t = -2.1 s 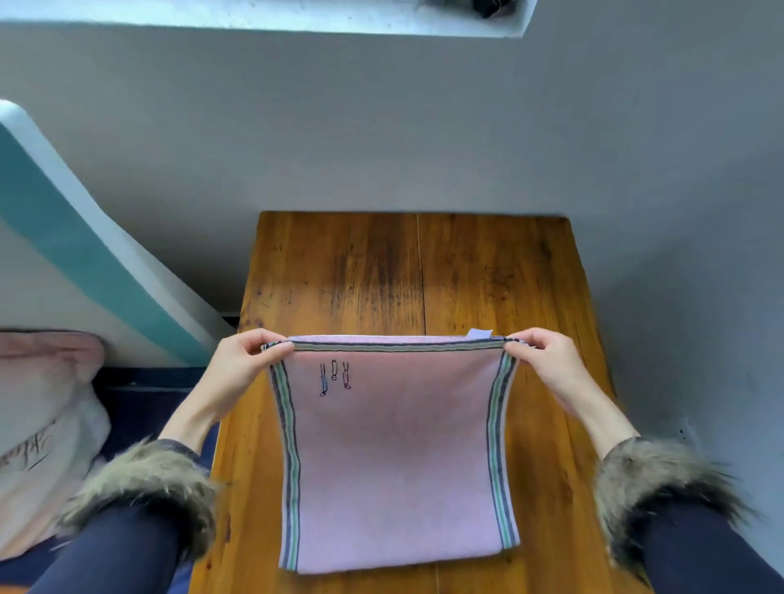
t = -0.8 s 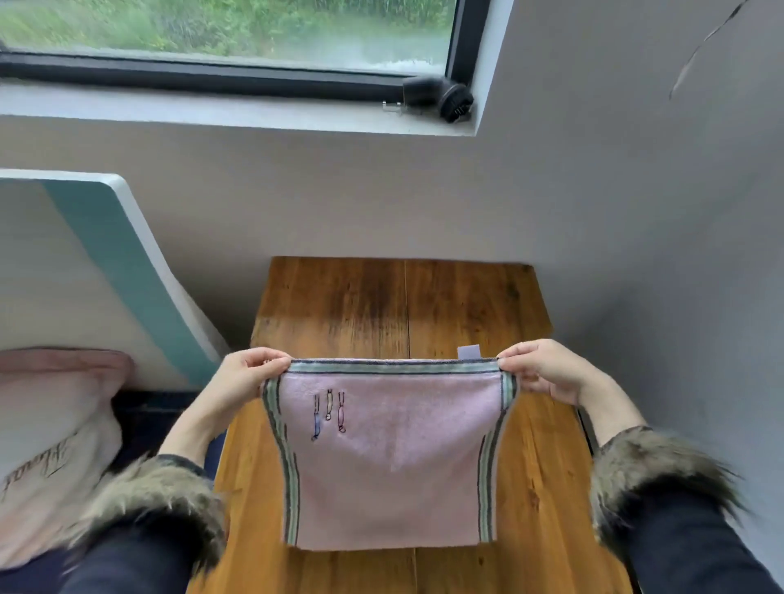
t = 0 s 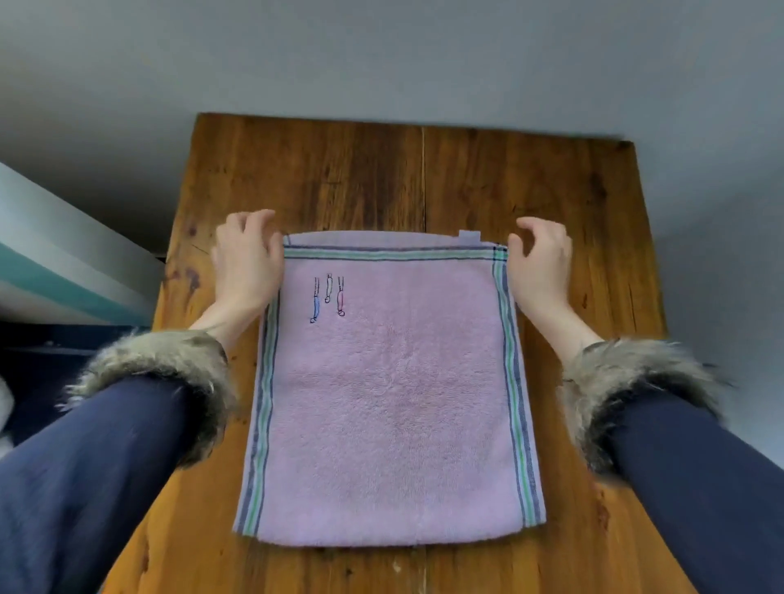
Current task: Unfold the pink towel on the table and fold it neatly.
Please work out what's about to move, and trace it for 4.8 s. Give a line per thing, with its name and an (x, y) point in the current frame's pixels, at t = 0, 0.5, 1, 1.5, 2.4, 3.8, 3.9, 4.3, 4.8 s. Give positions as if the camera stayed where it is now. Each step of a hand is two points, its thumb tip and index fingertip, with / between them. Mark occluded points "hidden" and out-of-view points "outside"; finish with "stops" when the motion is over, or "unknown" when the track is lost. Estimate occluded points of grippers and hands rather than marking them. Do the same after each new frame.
pink towel with striped border: (391, 389) (390, 392) (391, 388) (387, 374) (389, 376) (416, 299) (424, 309) (383, 500) (379, 405)
left hand: (271, 235)/(269, 217) (319, 253)/(316, 242) (323, 234)/(318, 237) (326, 213)/(316, 216) (312, 228)/(302, 229) (4, 85)/(0, 84) outside outside (232, 251)/(242, 238)
right hand: (518, 235)/(516, 223) (471, 254)/(473, 251) (468, 239)/(471, 245) (467, 228)/(473, 233) (491, 243)/(500, 246) outside outside outside (498, 250)/(475, 241)

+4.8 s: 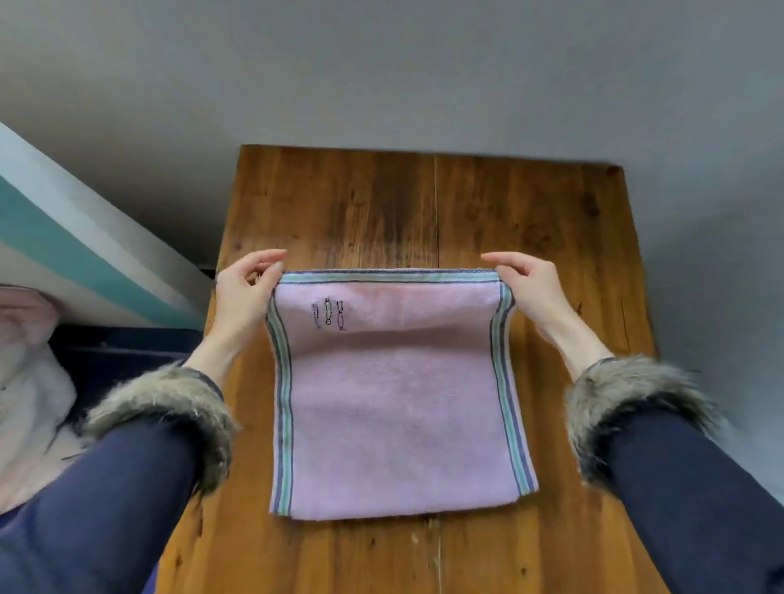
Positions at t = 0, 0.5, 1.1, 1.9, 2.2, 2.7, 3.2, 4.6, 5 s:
pink towel with striped border: (398, 394) (397, 388) (395, 368) (395, 368) (394, 370) (396, 384) (413, 428) (404, 385) (403, 374)
left hand: (280, 263)/(287, 252) (293, 249)/(302, 238) (340, 389)/(330, 353) (287, 507)/(270, 469) (292, 494)/(290, 519) (274, 520)/(266, 504) (268, 544)/(275, 534) (293, 321)/(290, 323) (290, 310)/(290, 311)
right hand: (500, 263)/(480, 255) (478, 243)/(470, 242) (428, 404)/(433, 366) (515, 492)/(531, 450) (521, 462)/(526, 482) (530, 494)/(530, 493) (581, 529)/(570, 501) (512, 315)/(508, 319) (523, 315)/(517, 322)

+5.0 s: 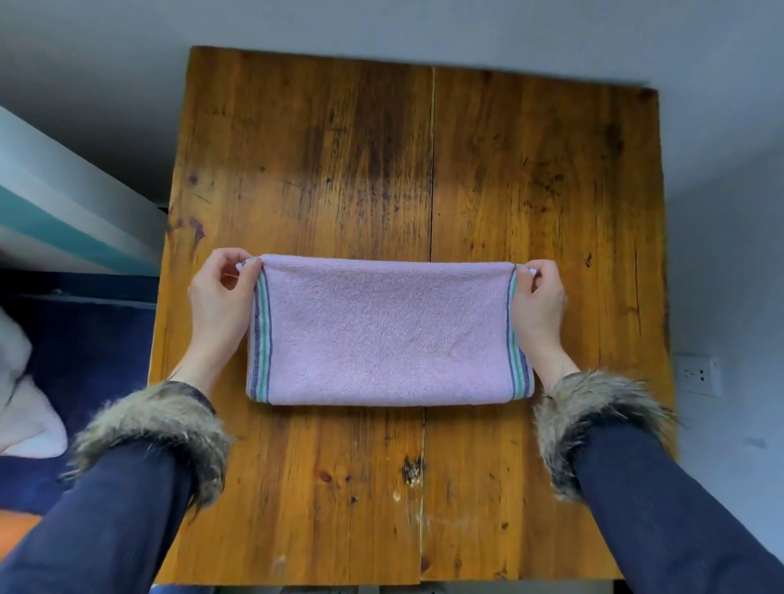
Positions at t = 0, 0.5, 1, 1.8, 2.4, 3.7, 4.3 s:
pink towel with striped border: (390, 332) (390, 330) (390, 330) (396, 330) (436, 346) (463, 334) (466, 335)
left hand: (256, 258)/(256, 259) (361, 306)/(357, 270) (285, 329)/(282, 294) (271, 341)/(264, 342) (386, 331)/(385, 305) (473, 370)/(464, 322) (466, 335)/(463, 294)
right hand: (528, 268)/(520, 276) (443, 301)/(446, 270) (469, 314)/(488, 275) (362, 360)/(379, 317) (501, 357)/(482, 340) (518, 366)/(515, 390) (490, 323)/(504, 282)

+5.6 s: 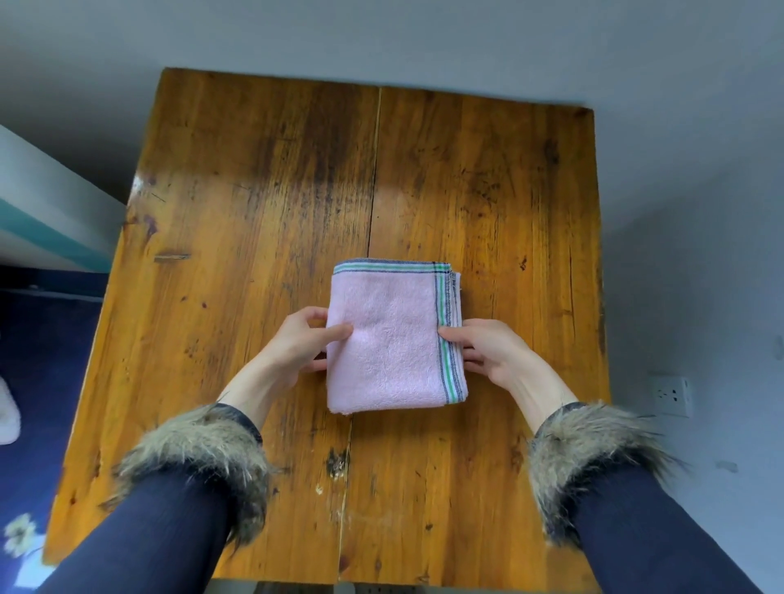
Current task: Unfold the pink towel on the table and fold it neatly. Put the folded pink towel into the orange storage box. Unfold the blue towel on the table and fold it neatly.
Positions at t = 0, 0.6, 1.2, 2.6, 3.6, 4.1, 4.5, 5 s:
pink towel with striped border: (396, 336) (280, 406) outside outside outside outside outside hidden
left hand: (351, 324)/(342, 315) (207, 425)/(205, 399) unknown
right hand: (437, 333)/(438, 331) (335, 369)/(323, 359) outside outside outside outside outside unknown

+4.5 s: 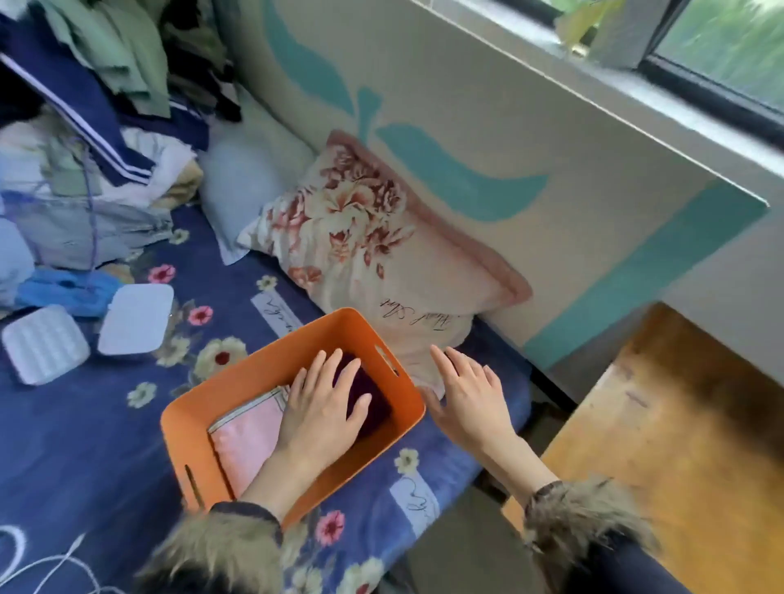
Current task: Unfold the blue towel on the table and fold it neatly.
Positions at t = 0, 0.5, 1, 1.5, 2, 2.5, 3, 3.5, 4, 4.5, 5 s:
left hand: (363, 395)/(350, 374) outside/(639, 535) unknown
right hand: (417, 382)/(432, 345) outside unknown

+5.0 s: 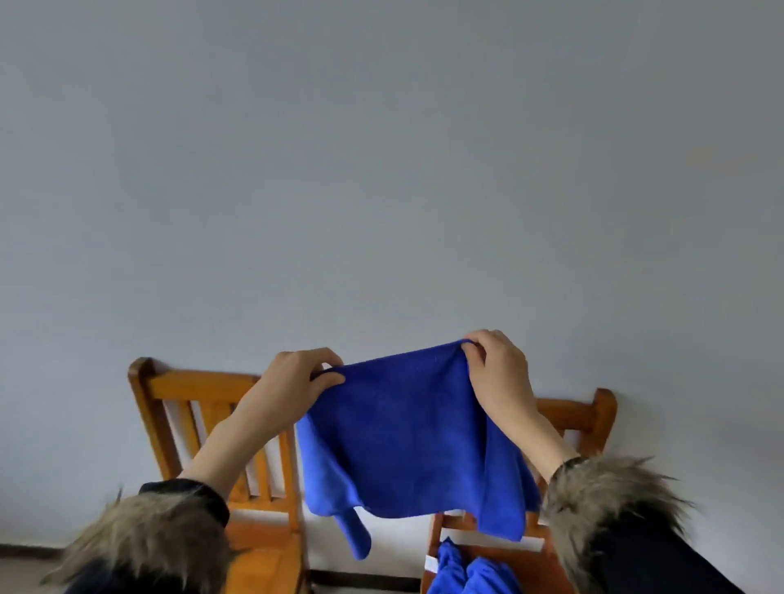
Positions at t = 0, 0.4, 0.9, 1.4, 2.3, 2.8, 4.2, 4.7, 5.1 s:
blue towel: (413, 435) (117, 506) outside hidden outside outside outside outside outside
left hand: (341, 367)/(348, 370) outside unknown
right hand: (471, 340)/(461, 341) (168, 358)/(169, 371) outside outside outside outside outside outside outside

